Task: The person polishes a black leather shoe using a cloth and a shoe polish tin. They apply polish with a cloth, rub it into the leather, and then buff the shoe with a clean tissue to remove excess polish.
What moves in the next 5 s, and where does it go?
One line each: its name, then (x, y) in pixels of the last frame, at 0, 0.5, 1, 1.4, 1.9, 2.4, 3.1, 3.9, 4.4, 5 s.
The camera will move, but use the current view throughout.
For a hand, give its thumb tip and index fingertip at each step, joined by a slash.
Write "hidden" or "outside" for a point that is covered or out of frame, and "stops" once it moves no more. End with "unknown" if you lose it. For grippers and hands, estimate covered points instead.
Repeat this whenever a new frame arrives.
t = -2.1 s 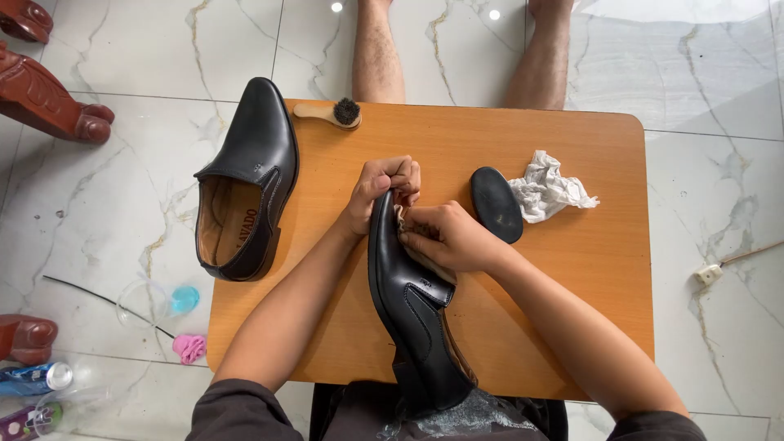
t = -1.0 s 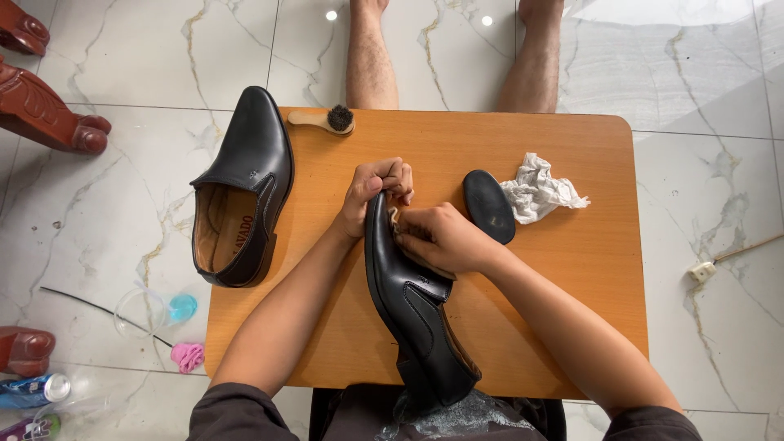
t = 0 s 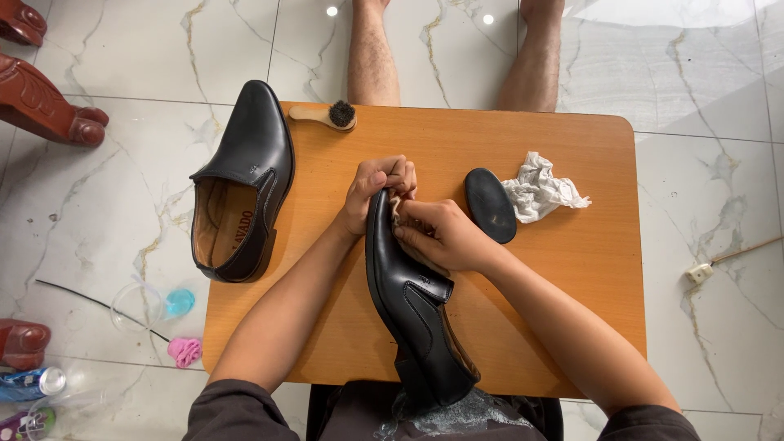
beige polishing cloth: (398, 216) (398, 207) (400, 225) (420, 219) (418, 211) (407, 214) (435, 207) (431, 197) (415, 258) (396, 248)
left hand: (382, 176)/(383, 190) (381, 174)/(382, 189) (389, 170)/(384, 189) (398, 173)/(401, 177) (415, 190)/(404, 180) (415, 192)/(402, 182) (423, 195)/(423, 182) (411, 161)/(414, 161) (414, 173)/(413, 183) (393, 159)/(390, 179)
right hand: (402, 232)/(409, 235) (398, 225)/(404, 227) (404, 245)/(413, 248) (403, 217)/(409, 220) (397, 216)/(413, 228) (395, 217)/(411, 237) (451, 151)/(451, 175) (445, 193)/(466, 202) (369, 319)/(394, 311) (399, 259)/(396, 263)

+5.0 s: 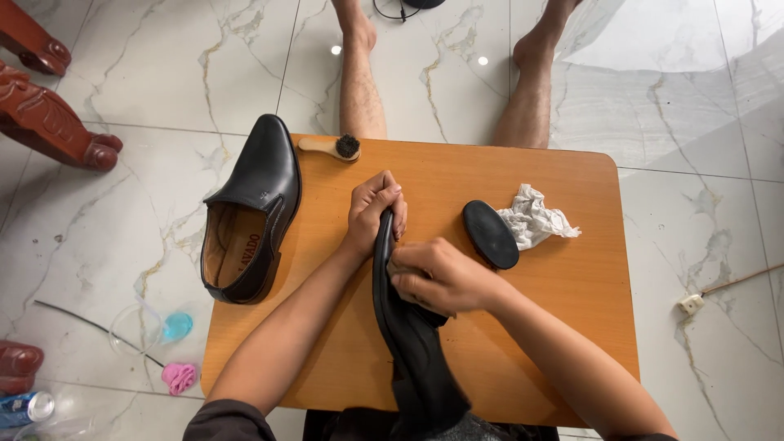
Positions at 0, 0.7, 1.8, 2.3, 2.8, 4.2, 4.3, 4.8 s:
black leather loafer: (412, 328) (423, 326) (424, 327) (424, 327) (424, 320) (409, 311) (409, 313) (398, 293)
beige polishing cloth: (397, 269) (418, 267) (391, 260) (399, 261) (396, 240) (424, 298) (436, 320) (406, 317)
left hand: (394, 185)/(391, 204) (390, 181)/(397, 196) (382, 178)/(401, 194) (389, 180)/(405, 198) (378, 171)/(396, 190) (390, 178)/(400, 206) (390, 178)/(401, 208) (379, 170)/(396, 188)
right hand: (399, 281)/(396, 284) (409, 235)/(409, 253) (389, 279)/(400, 289) (397, 265)/(404, 278) (399, 235)/(383, 223) (415, 392)/(416, 370) (411, 399)/(407, 374) (387, 386)/(371, 337)

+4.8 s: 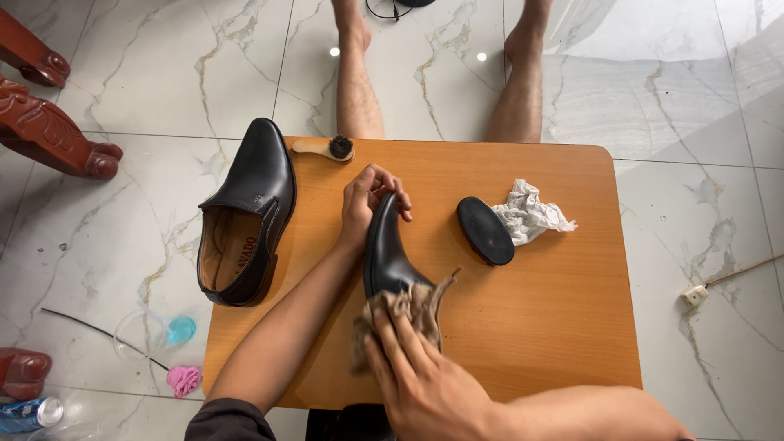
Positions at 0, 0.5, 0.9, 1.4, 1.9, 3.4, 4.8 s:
black leather loafer: (394, 292) (382, 277) (380, 270) (369, 282) (365, 278) (383, 281) (378, 282)
beige polishing cloth: (402, 315) (387, 284) (362, 289) (358, 263) (369, 217) (377, 229) (377, 221)
left hand: (370, 170)/(388, 187) (397, 201)/(410, 172) (390, 196)/(405, 166) (378, 191)/(391, 166) (360, 188)/(376, 161) (368, 188)/(378, 163) (370, 190)/(389, 154)
right hand: (385, 383)/(368, 335) (368, 393)/(371, 299) (370, 371)/(365, 280) (356, 336)/(362, 240) (381, 260)/(386, 190) (387, 296)/(387, 204) (371, 287)/(388, 199)

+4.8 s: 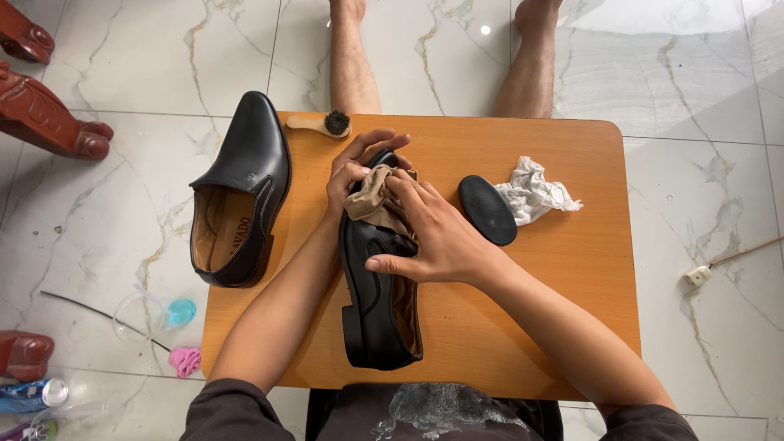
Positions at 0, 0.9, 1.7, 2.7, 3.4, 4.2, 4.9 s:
black leather loafer: (377, 265) (372, 278) (367, 292) (396, 289) (396, 299) (399, 305) (390, 301)
beige polishing cloth: (376, 202) (372, 228) (380, 215) (382, 208) (368, 247) (383, 255) (394, 219)
left hand: (369, 170)/(389, 133) (379, 180)/(407, 152) (376, 165)/(400, 155) (362, 168)/(377, 173) (370, 181)/(383, 177) (394, 186)/(395, 180) (376, 189)/(407, 167)
right hand: (369, 269)/(388, 179) (353, 344)/(355, 243) (353, 339)/(351, 234) (362, 299)/(371, 208) (353, 303)/(361, 242) (377, 252)/(380, 245) (388, 208)/(395, 207)

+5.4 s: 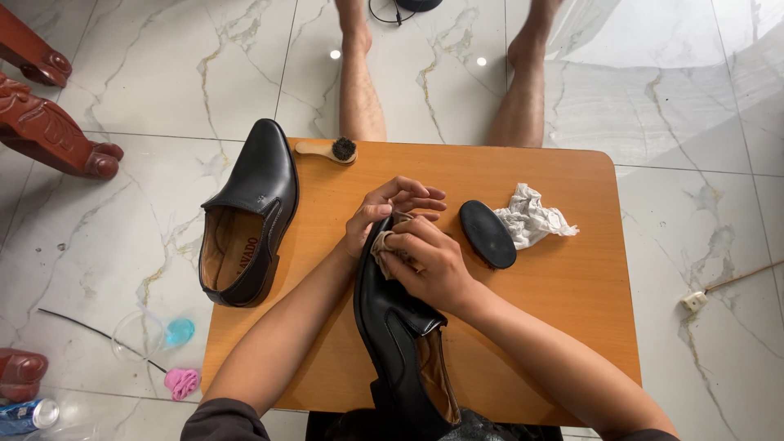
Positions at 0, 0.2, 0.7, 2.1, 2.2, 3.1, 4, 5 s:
beige polishing cloth: (386, 246) (399, 232) (396, 231) (399, 250) stops
left hand: (384, 206)/(421, 192) (383, 206)/(419, 192) (377, 197)/(408, 189) (387, 208)/(399, 211) (384, 205)/(399, 208) (388, 208)/(401, 212) (387, 206)/(398, 213) (392, 204)/(405, 208)
right hand: (380, 250)/(384, 245) (397, 233)/(399, 225) (398, 247)/(388, 228) (408, 269)/(398, 252) (407, 267)/(397, 253) (407, 261)/(394, 241) (408, 265)/(393, 245) (411, 254)/(396, 240)

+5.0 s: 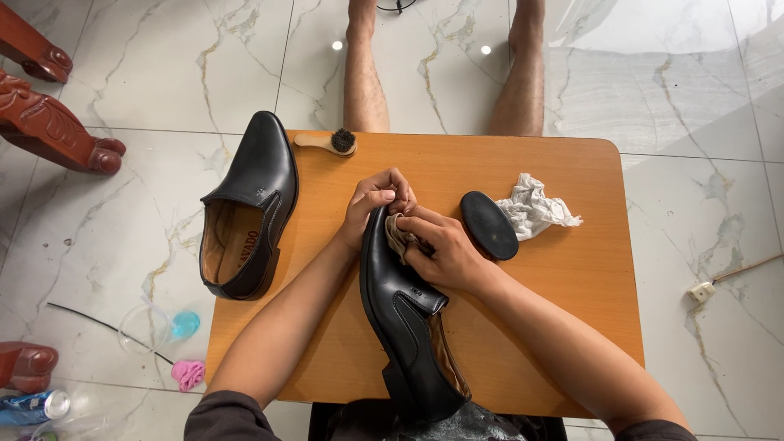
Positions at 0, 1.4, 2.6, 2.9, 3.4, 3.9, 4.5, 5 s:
black leather loafer: (403, 310) (407, 308) (401, 319) stops
beige polishing cloth: (399, 235) (399, 227) (395, 256) (399, 264) (397, 253) (402, 259) (401, 254) (400, 252)
left hand: (390, 194)/(404, 198) (388, 190)/(408, 185) (375, 196)/(409, 200) (371, 200)/(439, 191) (382, 188)/(442, 193) (390, 198)/(441, 199) stops
right hand: (411, 244)/(396, 230) (400, 223)/(404, 221) (393, 247)/(396, 250) (390, 257)/(396, 252) (392, 240)/(398, 239) (397, 246)/(403, 246) (393, 241)/(401, 238) (396, 239)/(403, 240)

